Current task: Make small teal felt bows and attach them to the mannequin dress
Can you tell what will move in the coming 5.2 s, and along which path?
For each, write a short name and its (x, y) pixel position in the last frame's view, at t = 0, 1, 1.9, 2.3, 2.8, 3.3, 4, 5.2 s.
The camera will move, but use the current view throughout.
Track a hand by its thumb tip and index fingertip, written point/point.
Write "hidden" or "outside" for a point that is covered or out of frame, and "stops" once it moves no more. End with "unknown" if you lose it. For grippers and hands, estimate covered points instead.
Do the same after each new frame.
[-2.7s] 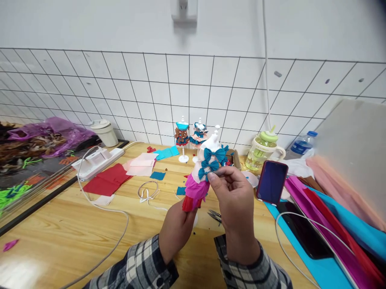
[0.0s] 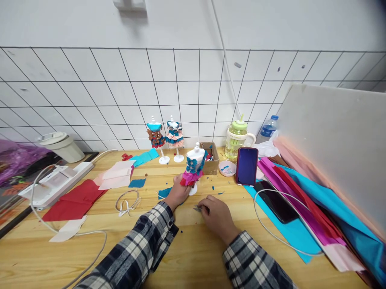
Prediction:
black thread snips: (198, 209) (214, 217) stops
thin roll of white tape: (128, 201) (128, 201) (128, 201) (132, 201) (118, 187) (167, 206) (169, 214) (168, 225)
teal felt rectangle for a bow: hidden (175, 189) (177, 210) (177, 215) (178, 214) (169, 233) stops
irregular teal felt scrap: (164, 193) (165, 197) (158, 195) (154, 201) stops
left hand: (191, 182)/(194, 183) (159, 202)/(160, 196) (157, 198)/(162, 190) (130, 202)/(130, 202) (121, 190)/(121, 188) (158, 209)/(165, 198) (174, 227)/(178, 215) (174, 225)/(171, 229)
right hand: (205, 208)/(198, 209) (180, 200)/(175, 194) (188, 211)/(188, 212) (188, 214)/(186, 214) (195, 205)/(193, 204) (183, 213)/(179, 204) (175, 219)/(174, 213) (176, 221)/(176, 221)

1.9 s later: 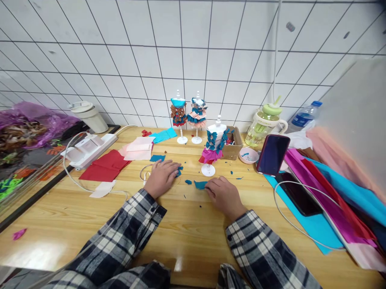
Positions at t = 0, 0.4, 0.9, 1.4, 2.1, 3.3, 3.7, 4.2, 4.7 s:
black thread snips: (233, 197) (233, 197) (233, 197) (233, 197) (233, 197) (233, 197) (233, 197) (222, 192) (222, 176)
thin roll of white tape: (147, 173) (154, 172) (142, 157) (189, 179) (191, 186) (190, 196) (187, 191) (182, 179) (183, 185)
teal felt rectangle for a bow: (201, 185) (200, 189) (203, 187) (203, 198) stops
left hand: (176, 172)/(181, 167) (152, 173)/(151, 173) (145, 160)/(144, 159) (182, 182)/(186, 173) (195, 199)/(198, 190) (195, 198)/(191, 201) (189, 192)/(190, 194) (182, 185)/(185, 179) (185, 185)/(190, 184)
right hand: (207, 188)/(205, 189) (206, 191)/(203, 191) (213, 184)/(210, 183) (203, 189)/(199, 181) (197, 192)/(196, 188) (197, 195)/(196, 194) (201, 190)/(200, 189) (219, 186)/(227, 180) (222, 180)/(222, 178)

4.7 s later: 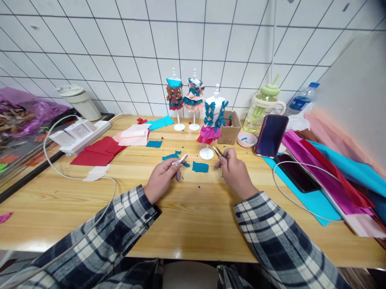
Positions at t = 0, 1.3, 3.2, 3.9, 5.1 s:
black thread snips: (220, 153) (195, 170) (220, 165) (228, 164) (228, 164)
thin roll of white tape: (180, 163) (184, 171) (149, 158) (141, 157) (141, 157)
left hand: (181, 162)/(187, 163) (188, 170)/(192, 172) (157, 156)/(150, 155) (198, 175)/(198, 175) (199, 176)/(200, 176)
right hand: (220, 160)/(220, 158) (196, 174)/(195, 177) (223, 164)/(223, 164) (204, 172)/(203, 173) (204, 176)/(203, 177)

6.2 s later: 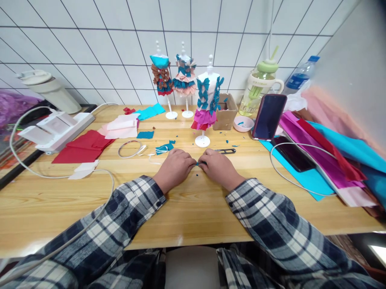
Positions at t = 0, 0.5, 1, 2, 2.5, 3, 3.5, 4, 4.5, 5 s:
teal felt rectangle for a bow: (198, 164) (197, 164) (195, 163) (195, 161) (196, 159) (195, 158) (192, 155) (192, 156) (191, 152) (192, 158)
left hand: (195, 164)/(195, 166) (195, 164)/(195, 164) (196, 166)/(197, 163) (189, 161)/(190, 162) (189, 162)/(191, 162) (188, 161)/(189, 160) (187, 158)/(187, 159) (188, 159)/(188, 160) (188, 156)/(187, 158) (190, 159)/(193, 159)
right hand: (200, 164)/(200, 165) (201, 163)/(199, 163) (199, 166)/(200, 165) (208, 156)/(206, 153) (214, 150)/(213, 149) (223, 145)/(219, 145) (218, 155)/(209, 153) (213, 155)/(209, 155) (203, 162)/(206, 142) (197, 166)/(201, 158)

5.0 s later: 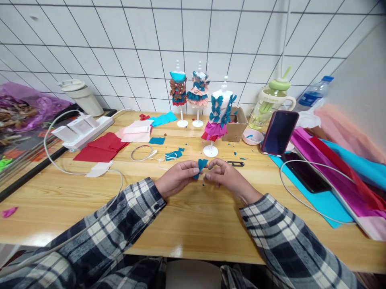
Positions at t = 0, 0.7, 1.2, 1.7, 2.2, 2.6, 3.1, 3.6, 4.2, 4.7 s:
teal felt rectangle for a bow: (200, 167) (199, 171) (203, 165) (210, 177) (210, 180) (211, 182) (210, 179) (202, 164) (207, 169) (208, 170)
left hand: (200, 169)/(201, 168) (197, 174)/(197, 176) (198, 168)/(198, 170) (203, 180)/(203, 180) (204, 184)/(204, 184) (203, 184)/(204, 187) (204, 180)/(203, 183) (200, 168)/(197, 172) (202, 172)/(201, 175) (204, 174)/(202, 177)
right hand: (205, 175)/(209, 168) (203, 182)/(214, 153) (202, 182)/(207, 165) (203, 185)/(215, 153) (205, 186)/(207, 154) (203, 189)/(204, 156) (204, 185)/(207, 156) (204, 176)/(213, 163) (202, 176)/(208, 164) (203, 175)/(207, 162)

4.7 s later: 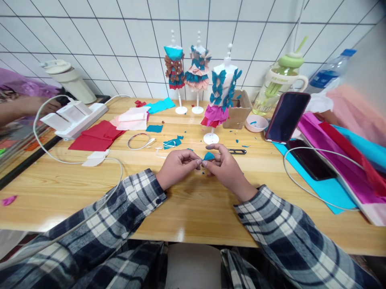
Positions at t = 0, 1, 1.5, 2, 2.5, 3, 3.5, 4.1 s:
teal felt rectangle for a bow: (207, 157) (203, 151) (207, 173) (204, 177) (195, 167) (199, 155) (204, 154) (208, 158)
left hand: (203, 162)/(201, 165) (199, 153)/(198, 154) (202, 168)/(203, 169) (200, 171)/(199, 173) (198, 168)/(196, 170) (199, 155)/(197, 158) (202, 158)/(198, 161) (202, 161)/(202, 162)
right hand: (203, 162)/(207, 149) (208, 153)/(202, 158) (203, 168)/(202, 167) (204, 171)/(203, 173) (205, 167)/(207, 170) (207, 163)/(200, 160) (200, 160)/(200, 157) (202, 160)/(204, 160)

